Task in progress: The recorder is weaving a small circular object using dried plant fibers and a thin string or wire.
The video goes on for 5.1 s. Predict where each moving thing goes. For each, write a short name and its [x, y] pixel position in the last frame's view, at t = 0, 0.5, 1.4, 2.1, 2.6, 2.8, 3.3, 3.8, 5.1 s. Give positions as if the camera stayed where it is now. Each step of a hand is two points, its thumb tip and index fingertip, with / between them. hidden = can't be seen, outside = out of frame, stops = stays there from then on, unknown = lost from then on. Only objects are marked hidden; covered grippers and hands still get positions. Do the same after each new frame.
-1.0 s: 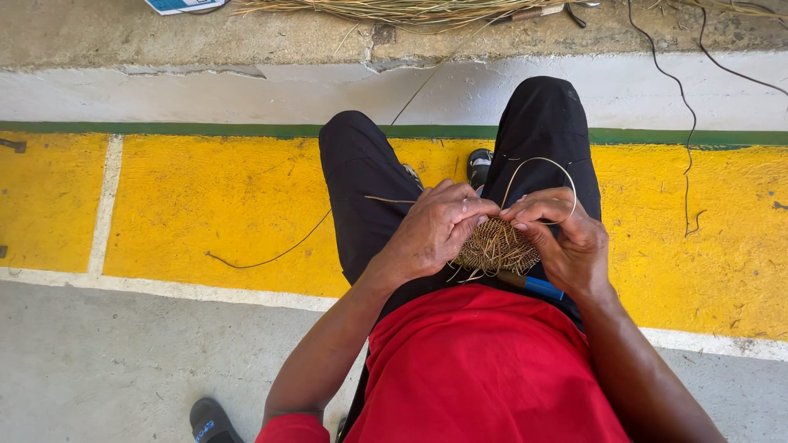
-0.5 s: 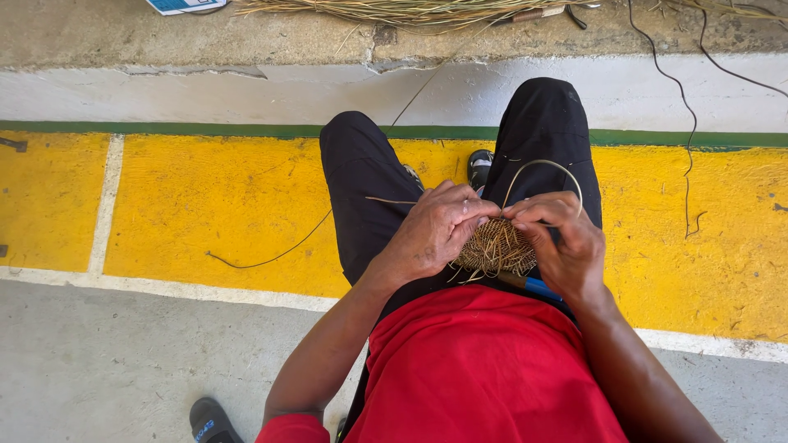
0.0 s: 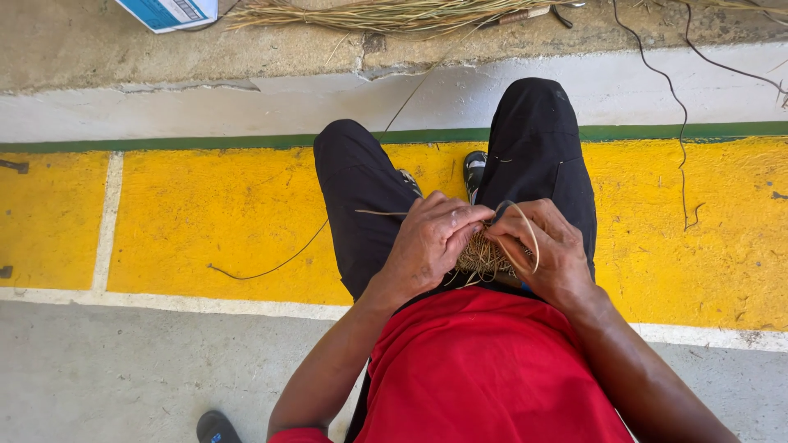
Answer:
small round woven fiber piece: [484, 251] [497, 250] [505, 246] [458, 252] [457, 259] [462, 257] [458, 254] [469, 258] [474, 261]
thin pale weaving strand: [527, 225] [490, 284] [493, 154] [539, 294] [537, 269] [556, 253] [548, 259] [521, 276] [521, 192]
left hand: [477, 226]/[490, 210] [476, 237]/[491, 225] [485, 231]/[499, 222] [477, 274]/[476, 260] [434, 252]/[430, 251] [446, 260]/[435, 247] [465, 276]/[435, 268] [450, 268]/[451, 264] [458, 246]/[479, 239]
right hand: [490, 239]/[493, 227] [493, 224]/[488, 215] [499, 12]/[516, 64] [489, 279]/[485, 262] [497, 288]/[489, 274] [504, 283]/[496, 269] [497, 281]/[491, 264] [492, 284]/[485, 272] [499, 256]/[502, 247]

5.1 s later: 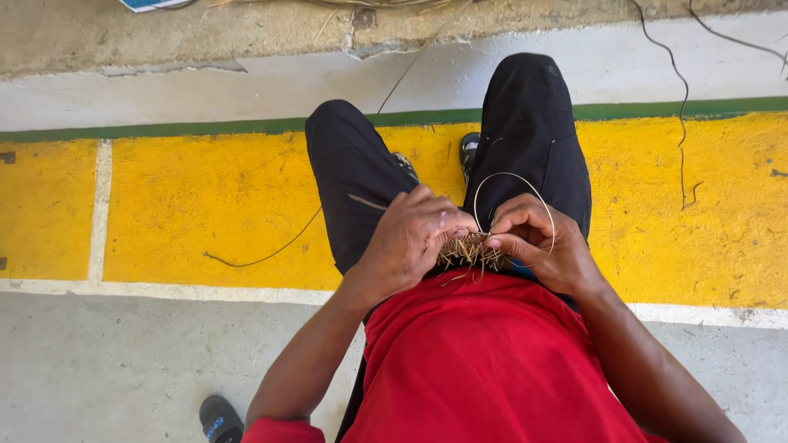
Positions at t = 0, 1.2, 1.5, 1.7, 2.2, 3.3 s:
small round woven fiber piece: [469, 250] [484, 228] [479, 229] [480, 229] [479, 230] [489, 227]
thin pale weaving strand: [517, 177] [538, 110] [550, 163] [549, 158] [553, 166] hidden
left hand: [452, 234]/[474, 228] [481, 197]/[500, 192] [477, 199]/[498, 189] [479, 198]/[499, 190] [483, 196]/[501, 190] [488, 194]/[502, 189]
right hand: [494, 243]/[498, 234] [559, 205]/[587, 187] [506, 215]/[512, 208] [503, 217]/[510, 207] [503, 205]/[511, 198] [504, 160]/[502, 164]

